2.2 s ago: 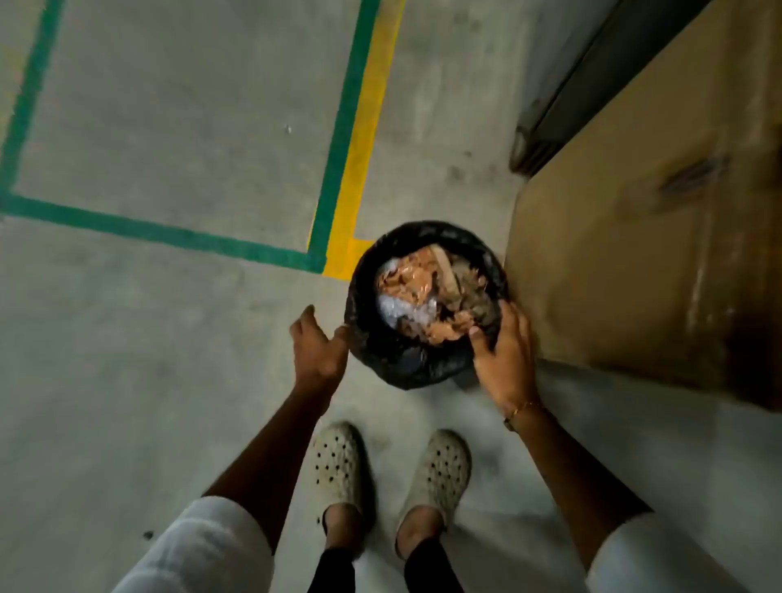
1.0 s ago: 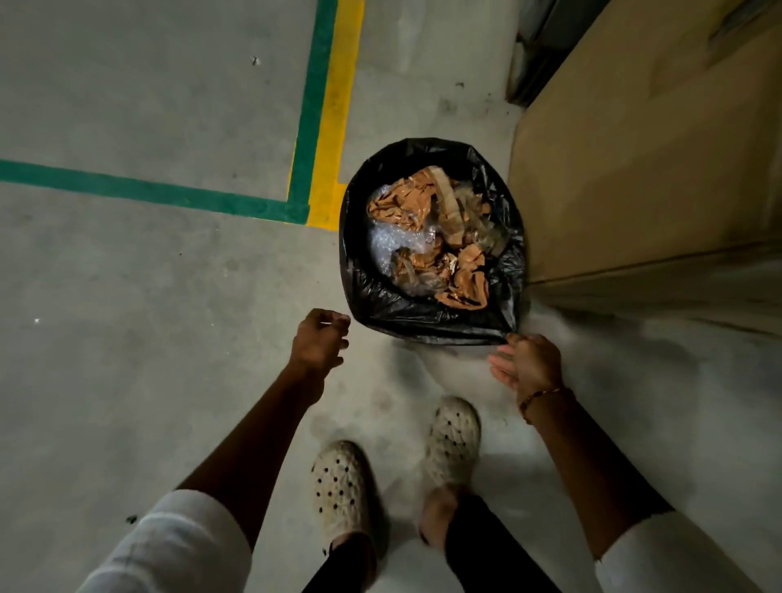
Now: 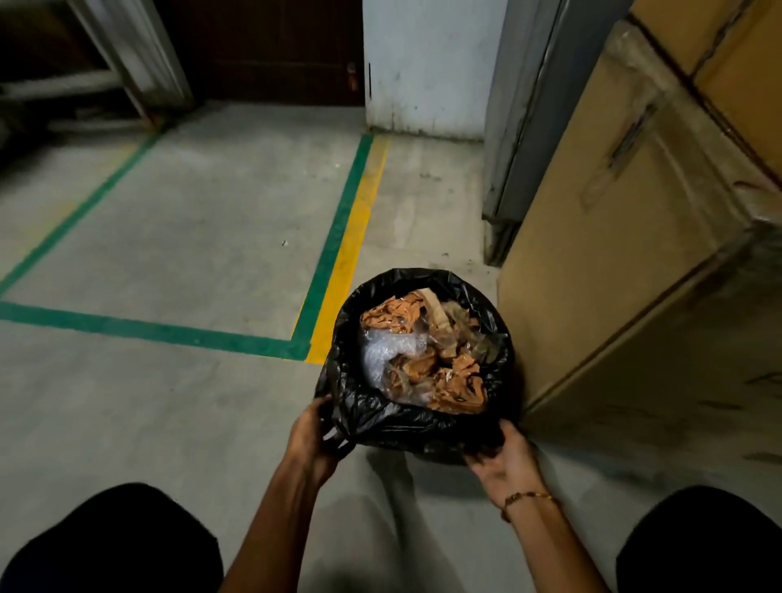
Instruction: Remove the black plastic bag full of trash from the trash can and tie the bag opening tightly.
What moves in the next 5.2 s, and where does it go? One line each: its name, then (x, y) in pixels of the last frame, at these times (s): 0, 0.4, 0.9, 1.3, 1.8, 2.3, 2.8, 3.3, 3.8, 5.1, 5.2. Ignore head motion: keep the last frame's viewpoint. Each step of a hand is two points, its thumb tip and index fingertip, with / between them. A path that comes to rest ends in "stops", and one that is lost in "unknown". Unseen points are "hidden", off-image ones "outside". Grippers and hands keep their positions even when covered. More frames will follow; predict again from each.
black plastic trash bag: (419, 363) (416, 364) (426, 365) (432, 368) (426, 360) (419, 337) (414, 338) (422, 337) (407, 339) (405, 322) (405, 322)
left hand: (336, 401)/(342, 402) (326, 414)/(339, 416) (335, 410)/(345, 407) (331, 394)/(327, 368) (314, 376)/(321, 347) (314, 324)/(320, 301) (341, 319)/(337, 338) (297, 304)/(291, 295) (303, 282)/(319, 313) (309, 240)/(307, 244) (292, 229)/(295, 229)
right hand: (492, 418)/(481, 416) (475, 429)/(459, 430) (511, 417)/(495, 410) (502, 419)/(486, 409) (532, 410)/(516, 407) (525, 364)/(521, 346) (504, 330)/(503, 333) (532, 364)/(525, 311) (492, 319)/(506, 287) (493, 272)/(489, 271) (498, 263)/(494, 264)

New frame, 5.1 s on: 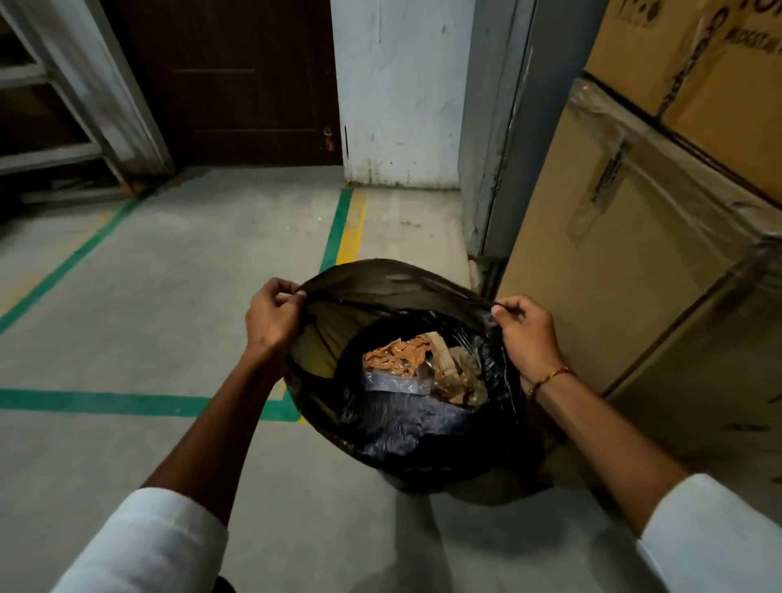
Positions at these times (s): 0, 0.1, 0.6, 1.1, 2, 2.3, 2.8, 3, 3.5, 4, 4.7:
black plastic trash bag: (409, 369) (410, 369) (420, 374) (411, 381) (410, 352) (413, 355) (413, 369) (413, 380) (411, 371) (428, 380) (421, 372)
left hand: (304, 292)/(301, 296) (286, 281)/(289, 281) (297, 366)/(287, 343) (243, 324)/(255, 332) (201, 331)/(209, 327) (211, 359)/(221, 336) (216, 331)/(203, 341) (232, 314)/(224, 313) (251, 290)/(248, 298) (366, 349)/(350, 335) (335, 288)/(343, 289)
right hand: (494, 310)/(490, 308) (497, 300)/(495, 301) (531, 267)/(525, 269) (507, 399)/(513, 354) (585, 312)/(561, 291) (524, 359)/(546, 316) (566, 290)/(585, 310) (504, 340)/(528, 311) (520, 321)/(497, 312) (512, 306)/(500, 304) (474, 336)/(478, 281)

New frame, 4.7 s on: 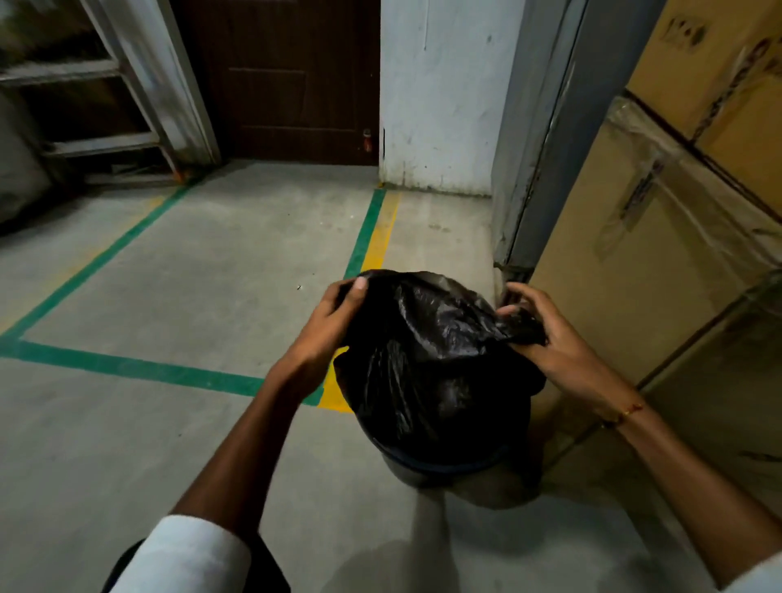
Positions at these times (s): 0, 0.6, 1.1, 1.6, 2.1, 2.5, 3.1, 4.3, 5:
black plastic trash bag: (437, 367) (438, 352) (444, 367) (446, 376) (445, 371) (446, 380) (446, 378) (453, 392) (456, 383)
left hand: (365, 281)/(371, 284) (414, 404)/(391, 335) (460, 383)/(422, 329) (440, 371)/(413, 331) (421, 319)/(419, 306) (432, 315)/(444, 310) (447, 308)/(455, 301) (475, 386)/(457, 353) (481, 361)/(458, 336)
right hand: (491, 337)/(499, 287) (473, 400)/(486, 345) (474, 357)/(480, 326) (464, 351)/(481, 338) (467, 336)/(469, 322) (436, 359)/(446, 325) (461, 301)/(446, 303) (433, 284)/(430, 305) (479, 284)/(470, 280)

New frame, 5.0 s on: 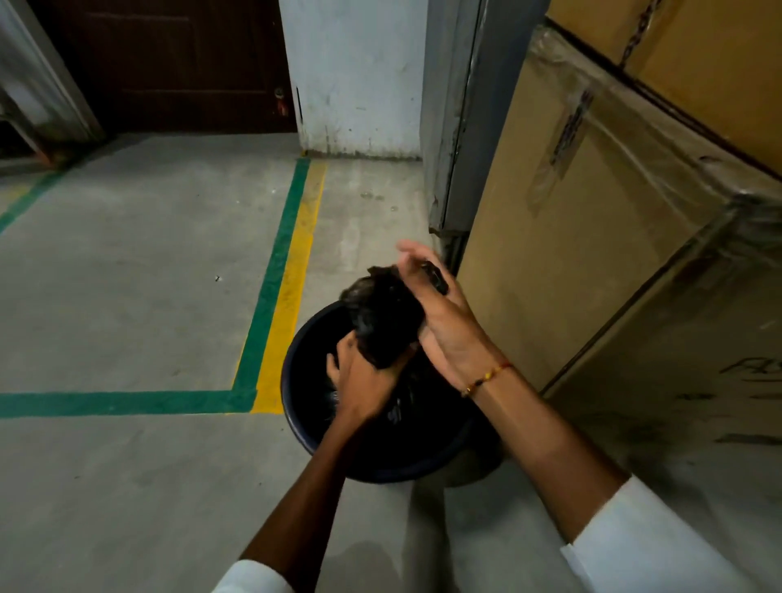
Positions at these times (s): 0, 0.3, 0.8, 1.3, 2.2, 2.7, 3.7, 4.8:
black plastic trash bag: (391, 373) (385, 366) (378, 364) (376, 367) (374, 363) (388, 366) (399, 380) (405, 369)
left hand: (416, 343)/(392, 316) (396, 336)/(372, 327) (382, 327)/(358, 316) (360, 327)/(347, 325) (384, 401)/(348, 324) (408, 408)/(346, 341) (409, 409)/(385, 347) (376, 298)/(392, 260)
right hand: (401, 256)/(394, 251) (384, 437)/(423, 327) (384, 395)/(384, 332) (373, 405)/(395, 325) (373, 341)/(379, 329) (377, 340)/(370, 350) (402, 320)/(398, 333) (417, 168)/(424, 218)

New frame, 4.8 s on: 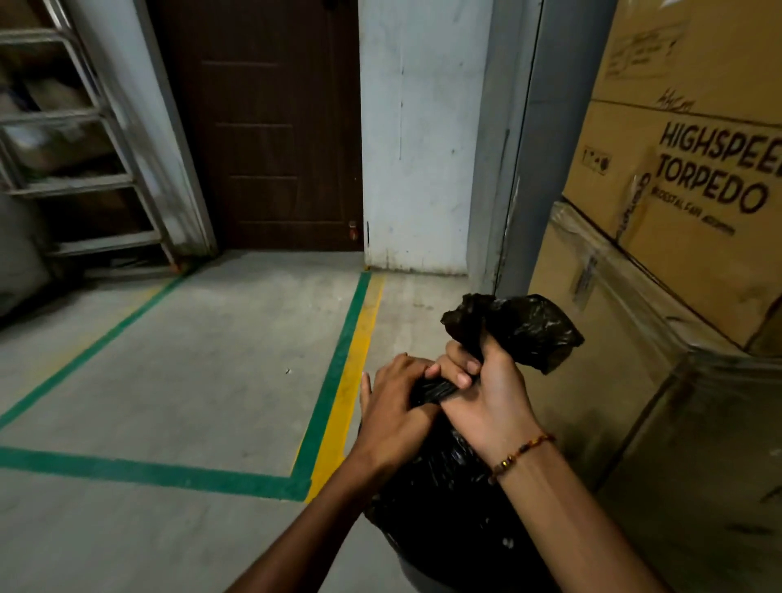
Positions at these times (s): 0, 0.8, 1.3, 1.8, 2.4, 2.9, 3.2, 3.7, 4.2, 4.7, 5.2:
black plastic trash bag: (458, 459) (375, 409) (385, 444) (429, 415) (487, 462) (488, 433) (484, 434) (474, 444) (473, 447) (469, 475) (463, 487)
left hand: (437, 401)/(449, 373) (404, 400)/(405, 383) (445, 391)/(445, 374) (463, 386)/(463, 377) (482, 382)/(478, 389) (481, 357)/(468, 363) (485, 362)/(460, 380) (477, 377)/(472, 371) (441, 388)/(450, 380) (433, 411)/(445, 403) (431, 425)/(455, 410)
right hand: (469, 312)/(473, 347) (488, 353)/(485, 370) (448, 374)/(451, 378) (483, 371)/(487, 384) (503, 376)/(520, 371) (503, 419)/(520, 434) (475, 421)/(484, 433) (472, 426)/(453, 428) (435, 444)/(423, 417) (470, 377)/(464, 333) (448, 392)/(439, 388)

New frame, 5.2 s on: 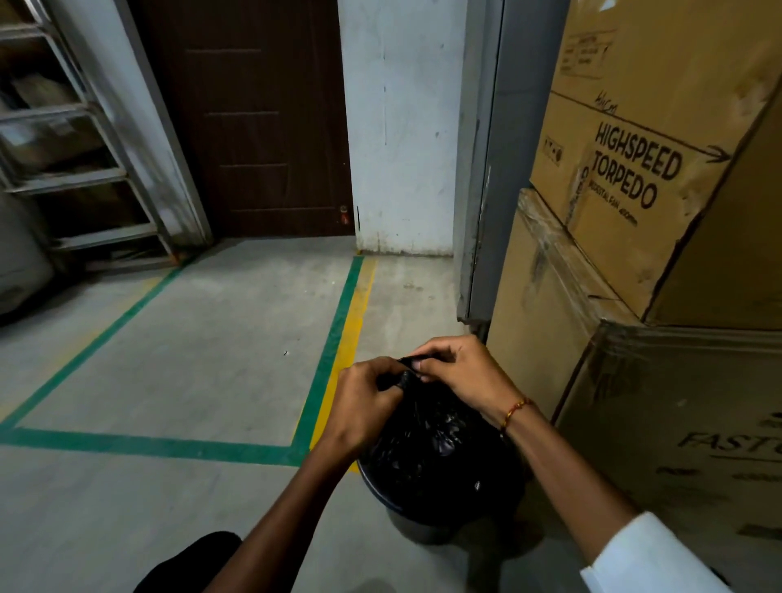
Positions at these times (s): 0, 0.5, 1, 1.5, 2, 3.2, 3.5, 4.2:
left hand: (397, 391)/(418, 379) (390, 385)/(397, 367) (405, 391)/(406, 384) (431, 409)/(426, 405) (428, 415)/(422, 395) (419, 409)/(418, 392) (426, 410)/(427, 393) (411, 409)/(418, 392)
right hand: (414, 364)/(406, 361) (421, 376)/(423, 367) (407, 398)/(405, 381) (439, 410)/(443, 395) (440, 417)/(450, 408) (441, 410)/(432, 409) (430, 413)/(436, 417) (448, 399)/(452, 394)

